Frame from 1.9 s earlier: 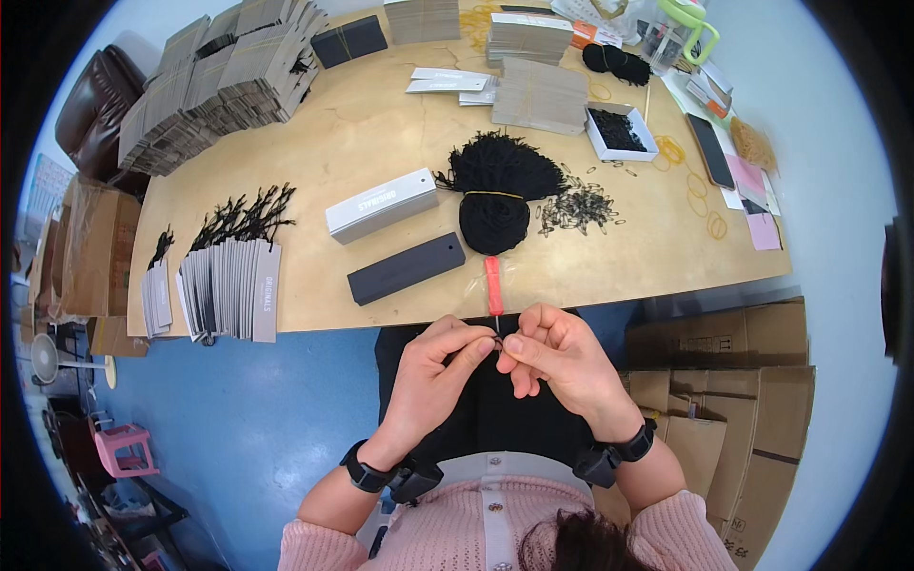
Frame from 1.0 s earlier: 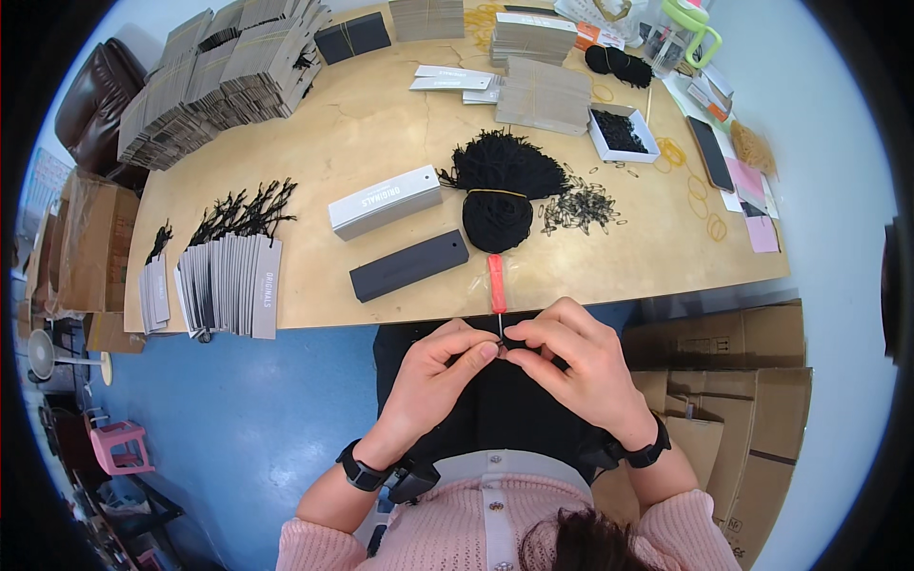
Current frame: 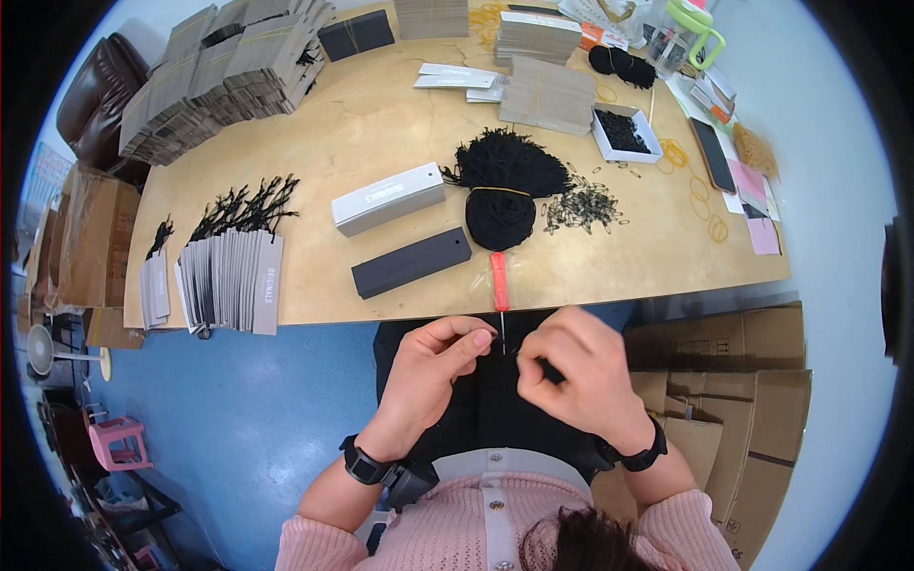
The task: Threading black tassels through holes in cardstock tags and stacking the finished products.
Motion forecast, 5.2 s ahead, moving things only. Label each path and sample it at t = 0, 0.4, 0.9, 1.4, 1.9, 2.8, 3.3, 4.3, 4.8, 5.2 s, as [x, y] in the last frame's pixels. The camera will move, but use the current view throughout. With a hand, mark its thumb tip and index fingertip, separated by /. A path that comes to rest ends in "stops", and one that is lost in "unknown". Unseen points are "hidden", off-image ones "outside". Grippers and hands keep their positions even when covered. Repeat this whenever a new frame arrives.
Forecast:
light grey printed tag: [386, 191] [386, 191] [386, 191] [386, 191] [386, 191] [386, 191] [386, 191] [421, 251] [447, 301] [468, 354]
black tassel cord: [504, 343] [513, 334] [509, 347] [506, 358] [501, 346] [522, 355] [511, 355] [530, 359] [525, 363] [522, 366]
left hand: [481, 335]/[492, 331] [494, 341]/[506, 337] [499, 345]/[504, 335] [497, 355]/[505, 359] [491, 348]/[490, 344] [492, 363]/[502, 354] [508, 356]/[507, 347] [437, 261]/[429, 233] [460, 314]/[458, 278] [483, 372]/[490, 337]
right hand: [528, 360]/[533, 355] [533, 347]/[536, 343] [531, 346]/[533, 333] [520, 369]/[521, 353] [519, 358]/[523, 339] [556, 355]/[564, 348] [516, 374]/[514, 333] [550, 359]/[552, 352] unknown

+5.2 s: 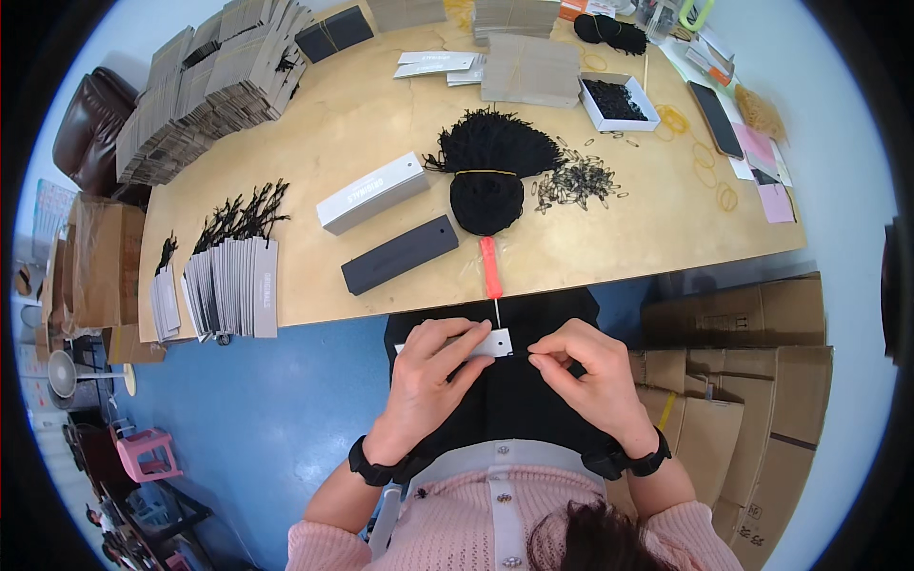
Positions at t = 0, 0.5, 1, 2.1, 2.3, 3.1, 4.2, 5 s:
light grey printed tag: [464, 344] [463, 338] [478, 346] [453, 378] [461, 379] [473, 402] [338, 296] [267, 286]
black tassel cord: [520, 354] [504, 340] [506, 349] [484, 380] [505, 381] [521, 389] [391, 244] hidden
left hand: [483, 361]/[486, 326] [487, 350]/[491, 318] [486, 356]/[490, 342] [459, 387]/[475, 369] [468, 383]/[484, 366] [483, 409]/[505, 381] [327, 292]/[323, 239] [367, 312]/[362, 269]
right hand: [536, 359]/[539, 351] [518, 349]/[525, 343] [517, 357]/[529, 353] [501, 391]/[508, 398] [492, 393]/[499, 382] [546, 378]/[547, 373] [586, 314]/[556, 309] [497, 222]/[502, 214]

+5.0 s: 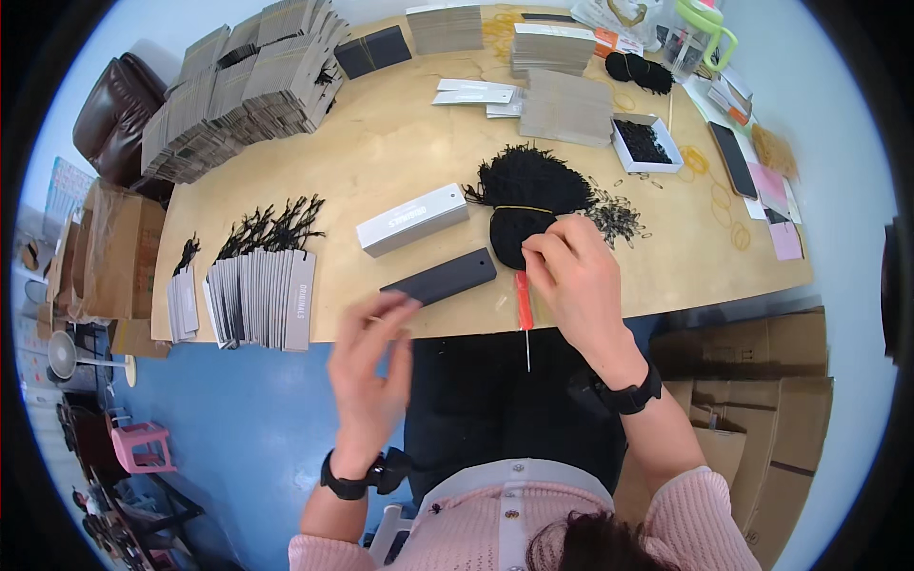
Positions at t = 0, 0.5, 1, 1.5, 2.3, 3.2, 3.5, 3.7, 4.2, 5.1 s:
black tassel cord: [521, 251] [507, 340] [499, 353] [524, 363] [519, 366] [515, 355] [520, 344] [522, 344] [521, 348] [521, 358]
small black safety pin: hidden hidden hidden hidden hidden hidden [580, 284] [536, 341] [526, 350] hidden
left hand: [399, 337]/[399, 296] [498, 301]/[521, 302] [491, 315]/[511, 309] [512, 351]/[528, 347] [514, 370]/[516, 365] [506, 355]/[511, 351] [511, 348]/[515, 339] [513, 347]/[517, 340] [510, 351]/[515, 343] [506, 360]/[512, 352]
right hand: [528, 256]/[534, 250] [522, 421]/[516, 411] [514, 428]/[519, 423] [546, 368]/[550, 350] [566, 318]/[572, 310] [605, 247]/[609, 250] [584, 294]/[584, 299] [549, 336]/[540, 360] [541, 340]/[529, 364] [545, 354]/[550, 345]

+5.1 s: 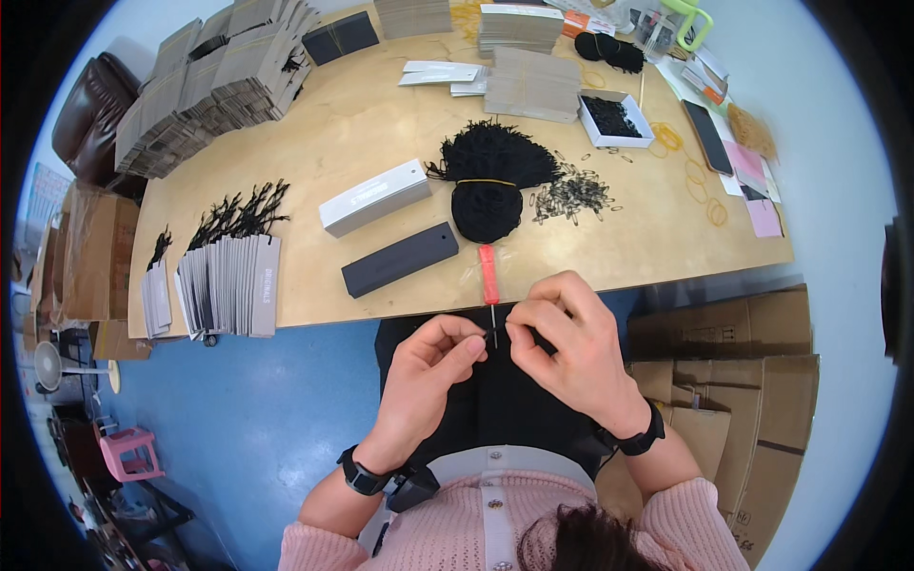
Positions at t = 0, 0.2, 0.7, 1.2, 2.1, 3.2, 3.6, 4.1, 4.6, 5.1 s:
light grey printed tag: [371, 191] [371, 191] [371, 191] [371, 191] [371, 191] [371, 191] [371, 191] [371, 191] [382, 182] [412, 248]
black tassel cord: [491, 333] [484, 335] [497, 345] [492, 356] [492, 343] [506, 368] [510, 364] [496, 360] [509, 352] [515, 354]
left hand: [476, 336]/[483, 328] [462, 345]/[475, 340] [484, 347]/[488, 337] [479, 351]/[492, 350] [485, 348]/[489, 340] [496, 361]/[512, 356] [492, 369]/[505, 359] [485, 360]/[489, 353] [404, 187]/[398, 166] [427, 260]/[418, 232]
right hand: [516, 328]/[520, 317] [515, 327]/[522, 319] [514, 352]/[520, 341] [508, 364]/[507, 345] [505, 350]/[512, 343] [522, 372]/[531, 366] [532, 364]/[541, 360] [526, 378]/[520, 323] [525, 354]/[531, 350] [533, 358]/[538, 351]

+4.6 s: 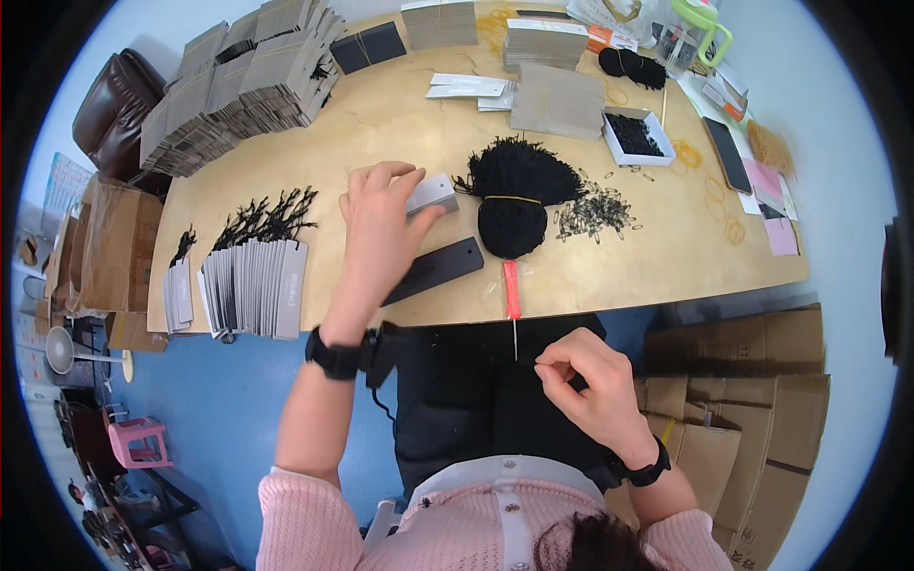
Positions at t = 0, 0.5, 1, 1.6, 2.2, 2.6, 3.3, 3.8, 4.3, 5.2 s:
light grey printed tag: [410, 196] [438, 261] [442, 263] [429, 255] [482, 362] [481, 360] [493, 349] [485, 389] [472, 402] [465, 400]
black tassel cord: [527, 365] [534, 367] [536, 372] [540, 368] [524, 370] [516, 361] [518, 355] [502, 394] [489, 403] [516, 374]
left hand: [430, 201]/[425, 180] [451, 273]/[443, 245] [448, 275]/[443, 244] [441, 265]/[432, 236] [497, 380]/[505, 346] [494, 374]/[499, 343] [492, 353]/[500, 340] [494, 398]/[497, 383] [480, 410]/[488, 389] [480, 390]/[483, 361]
right hand: [543, 368]/[549, 364] [550, 372]/[555, 365] [554, 376]/[557, 371] [554, 373]/[560, 366] [538, 377]/[543, 371] [528, 369]/[536, 366] [529, 361]/[540, 359] [515, 395]/[529, 391] [520, 385]/[506, 362] [545, 373]/[543, 372]

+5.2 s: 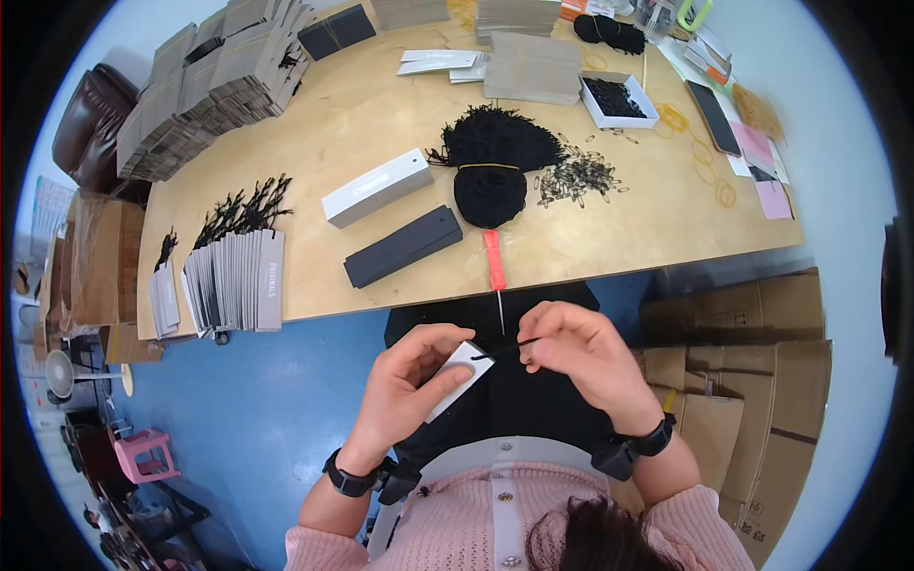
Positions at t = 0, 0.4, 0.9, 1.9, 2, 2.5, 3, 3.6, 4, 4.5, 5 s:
light grey printed tag: [453, 378] [471, 392] [380, 318] [272, 278] stops
black tassel cord: [506, 348] [541, 351] [442, 245] hidden hidden hidden hidden hidden hidden hidden hidden
black tassel cord: hidden hidden hidden [501, 224] [495, 247] [475, 311] [503, 319] [512, 319] [486, 311] stops
left hand: [469, 368]/[470, 337] [480, 397]/[503, 356] [373, 309]/[369, 250] [453, 320]/[457, 278] [475, 294]/[494, 275] [465, 268]/[489, 262] [495, 324]/[513, 320] [502, 331]/[513, 319] [481, 316]/[483, 312] [474, 305]/[476, 302] [477, 310]/[478, 305]
right hand: [535, 345]/[534, 345] [575, 312]/[568, 331] [607, 293]/[552, 292] [511, 233]/[514, 223] [507, 280]/[507, 267] [504, 405]/[497, 389] [520, 328]/[520, 316] [530, 326]/[531, 316] [590, 207]/[597, 206] [541, 284]/[550, 282] [505, 316]/[519, 312]

